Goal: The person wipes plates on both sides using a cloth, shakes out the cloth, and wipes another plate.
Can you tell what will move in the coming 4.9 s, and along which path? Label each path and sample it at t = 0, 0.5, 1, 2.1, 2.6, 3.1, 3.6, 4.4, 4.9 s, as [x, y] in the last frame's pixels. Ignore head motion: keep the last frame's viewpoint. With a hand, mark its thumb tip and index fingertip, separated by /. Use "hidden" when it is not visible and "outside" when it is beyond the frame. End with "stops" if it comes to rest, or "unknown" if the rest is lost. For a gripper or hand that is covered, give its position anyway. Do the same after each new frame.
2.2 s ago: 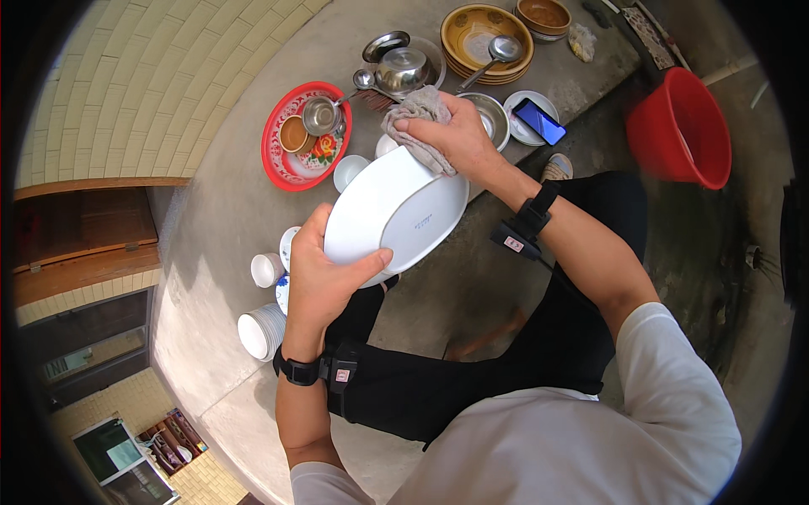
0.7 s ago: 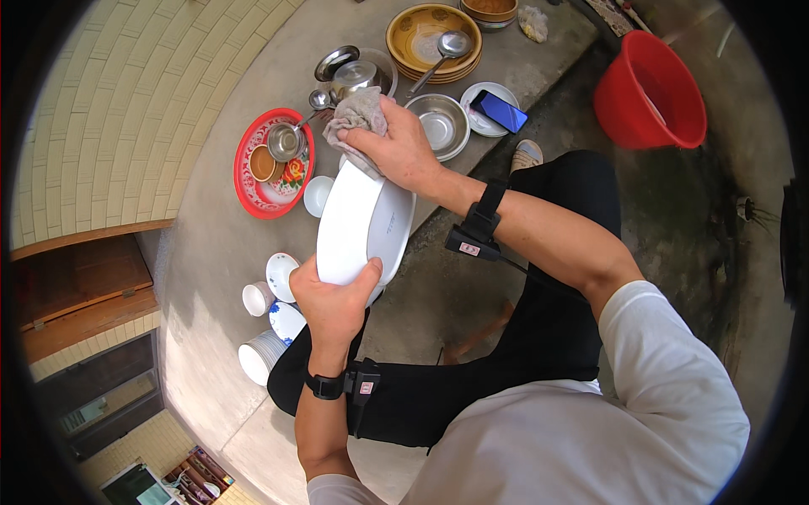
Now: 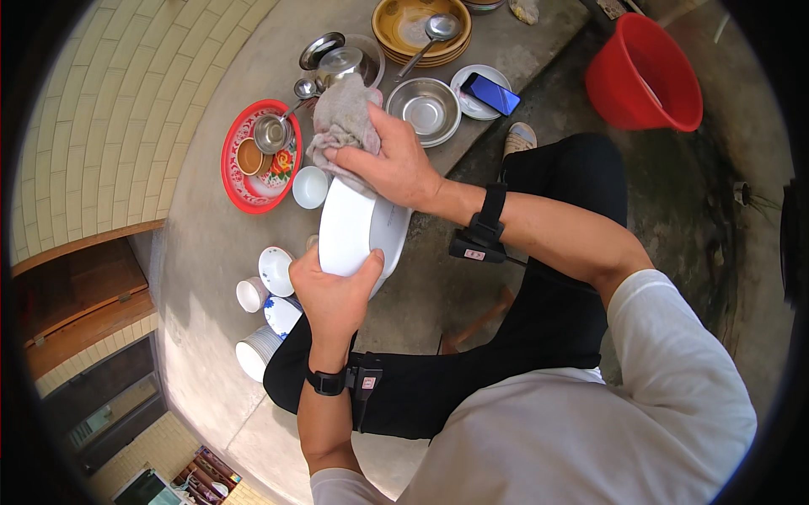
white oval plate with blue flowers: [364, 230] [365, 202] [358, 197] [380, 242] [389, 252] [388, 251] stops
gray dishcloth: [345, 126] [392, 103] [394, 91] [330, 150] [345, 146] [344, 142] [348, 123] [330, 144] [344, 142]
left hand: [375, 249]/[357, 233] [371, 261]/[347, 246] [350, 263]/[329, 209] [393, 233]/[380, 220] [399, 238]/[390, 227] [398, 240]/[389, 229] [391, 240]/[382, 229] stops
right hand: [332, 153]/[342, 131] [377, 93]/[377, 86] [382, 70]/[371, 73] [325, 181]/[342, 150] [335, 170]/[350, 140] [341, 161]/[345, 134] [353, 147]/[346, 117] [349, 169]/[342, 136] [342, 167]/[343, 142]

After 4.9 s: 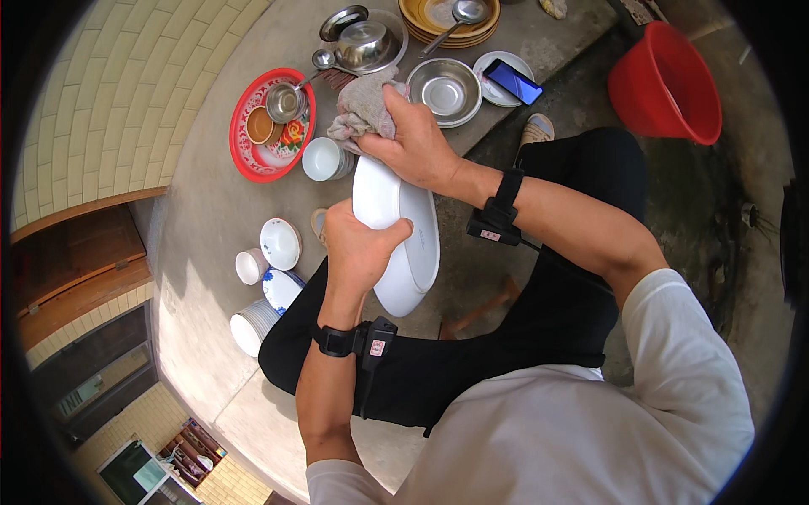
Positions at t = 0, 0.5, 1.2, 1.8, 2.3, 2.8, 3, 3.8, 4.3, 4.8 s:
white oval plate with blue flowers: [396, 227] [403, 249] [392, 224] [432, 240] [428, 206] [382, 200] [387, 189] [387, 191] [385, 208] [386, 216]
gray dishcloth: [367, 110] [345, 156] [362, 109] [379, 119] [396, 89] [400, 120] [412, 105] [390, 97] [368, 115] [367, 119]
left hand: [408, 217]/[399, 200] [412, 205]/[401, 189] [408, 216]/[397, 203] [432, 196]/[425, 182] [428, 195]/[420, 189] [403, 217]/[389, 202] [401, 206]/[385, 190] [393, 207]/[370, 172] [384, 201]/[369, 183] [387, 216]/[374, 190]
right hand: [362, 136]/[366, 110] [349, 192]/[343, 153] [364, 131]/[364, 111] [398, 132]/[384, 107] [402, 102]/[390, 88] [398, 100]/[377, 104] [404, 90]/[390, 92] [378, 96]/[370, 88] [369, 140]/[352, 94] [383, 152]/[354, 111]

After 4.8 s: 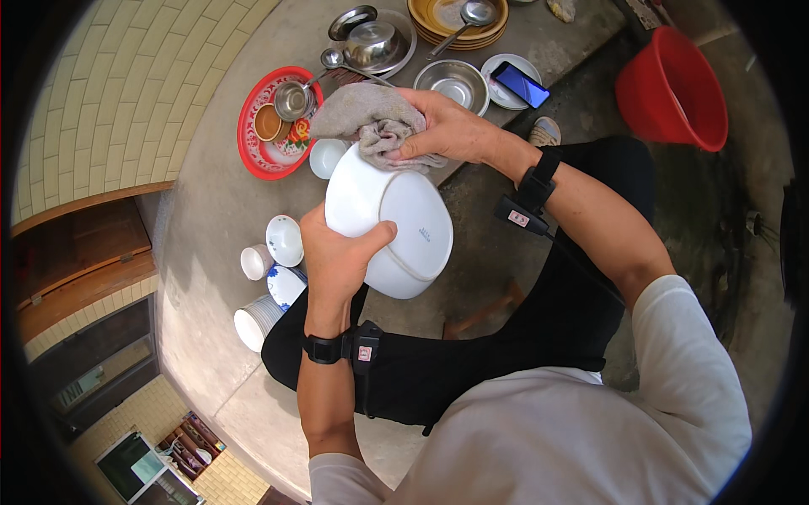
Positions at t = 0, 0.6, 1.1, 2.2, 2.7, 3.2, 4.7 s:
white oval plate with blue flowers: [389, 218] [385, 212] [359, 206] [378, 211] [369, 206] [299, 187] [414, 224]
gray dishcloth: [373, 122] [388, 119] [395, 130] [367, 121] [378, 113] [404, 181] [414, 156]
left hand: [391, 219]/[378, 192] [395, 217]/[379, 193] [361, 223]/[343, 199] [371, 224]/[355, 187] [356, 220]/[333, 176] [269, 207]/[244, 174] [416, 242]/[403, 211]
right hand: [388, 156]/[360, 114] [373, 149]/[365, 112] [381, 152]/[370, 122] [370, 186]/[350, 128] [372, 169]/[356, 106] [385, 169]/[377, 145] [434, 212]/[391, 145]

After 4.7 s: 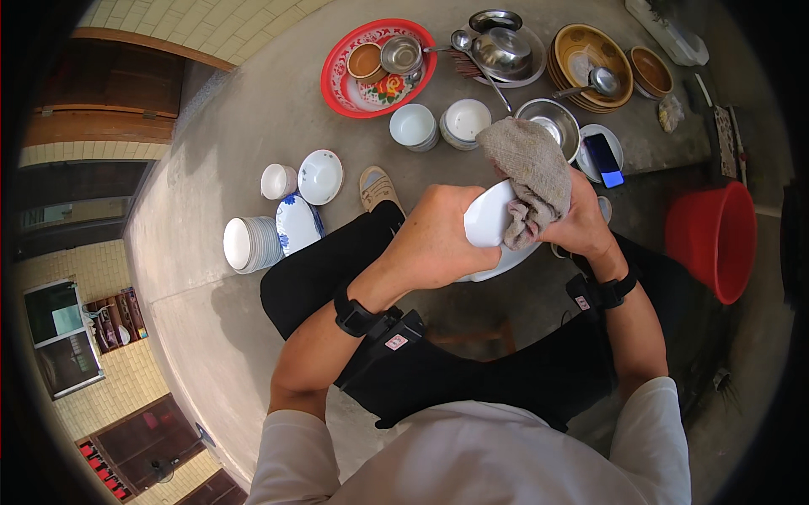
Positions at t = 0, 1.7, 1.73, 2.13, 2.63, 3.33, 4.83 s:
white oval plate with blue flowers: [501, 232] [500, 126] [498, 131] [478, 164] [433, 161] [433, 167] [458, 201]
gray dishcloth: [530, 174] [583, 113] [580, 117] [558, 126] [514, 158] [481, 175] [462, 169]
left hand: [497, 249]/[495, 215] [409, 123]/[443, 114] [398, 115]/[438, 113] [410, 111]/[446, 108] [363, 100]/[406, 90] [385, 99]/[428, 100] [415, 136]/[440, 134]
right hand: [518, 230]/[515, 153] [567, 98]/[571, 80] [561, 100]/[569, 82] [537, 129]/[550, 86] [486, 213]/[493, 169] [452, 244]/[467, 212] [441, 231]/[464, 196]

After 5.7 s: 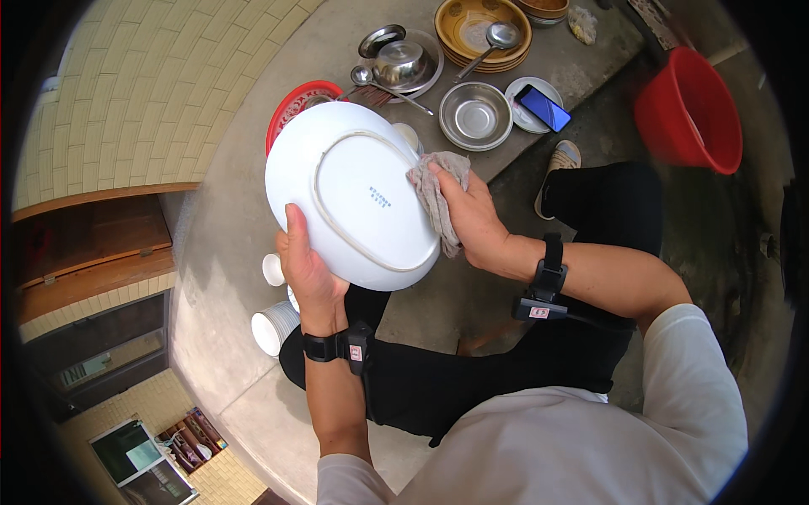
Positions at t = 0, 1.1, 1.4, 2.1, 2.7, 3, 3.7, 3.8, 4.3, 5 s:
white oval plate with blue flowers: [354, 194] [388, 197] [326, 177] [412, 212] [342, 135] [358, 100] [382, 189] [383, 189] [413, 213] [397, 198]
gray dishcloth: [439, 192] [435, 159] [427, 194] [445, 112] [428, 169] [447, 145] [415, 241] [414, 233] [399, 202] [391, 196]
left hand: [282, 205]/[311, 175] [401, 215]/[390, 210] [324, 219]/[311, 189] [352, 222]/[368, 199] [296, 185]/[317, 155] [319, 178]/[348, 160] [341, 196]/[364, 173] [334, 193]/[364, 169] [354, 193]/[388, 171] [332, 186]/[362, 158]
right hand: [432, 160]/[422, 161] [430, 116]/[414, 128] [424, 148]/[404, 158] [415, 98]/[416, 88] [418, 129]/[404, 126] [417, 159]/[409, 110] [411, 265]/[392, 230] [413, 262]/[394, 220] [413, 201]/[392, 150] [401, 213]/[387, 170]

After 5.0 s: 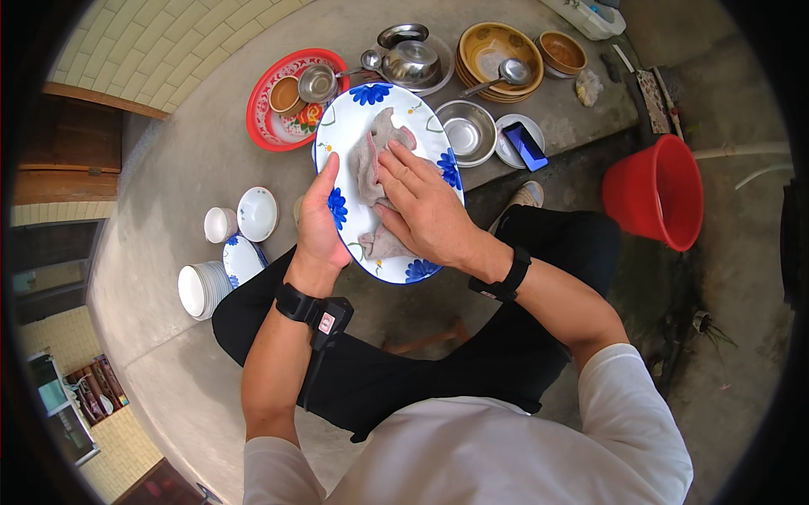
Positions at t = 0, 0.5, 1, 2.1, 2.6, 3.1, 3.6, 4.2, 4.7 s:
white oval plate with blue flowers: [388, 183] [390, 178] [394, 200] [393, 189] [394, 196] [368, 174] [409, 197] [371, 171] [417, 250]
gray dishcloth: [383, 179] [393, 157] [382, 182] [409, 167] [380, 173] [381, 237] [386, 180] [409, 170] [378, 198]
left hand: [331, 151]/[366, 135] [340, 152]/[371, 135] [344, 167]/[371, 153] [341, 157]/[380, 142] [337, 162]/[375, 148] [315, 150]/[354, 134] [354, 160]/[386, 147] [311, 141]/[351, 128] [383, 232]/[393, 193]
right hand: [386, 199]/[389, 154] [393, 165]/[393, 127] [375, 182]/[378, 142] [409, 176]/[429, 125] [437, 154]/[442, 126] [396, 257]/[369, 224] [377, 196]/[373, 151] [419, 186]/[405, 166] [400, 200]/[367, 172]

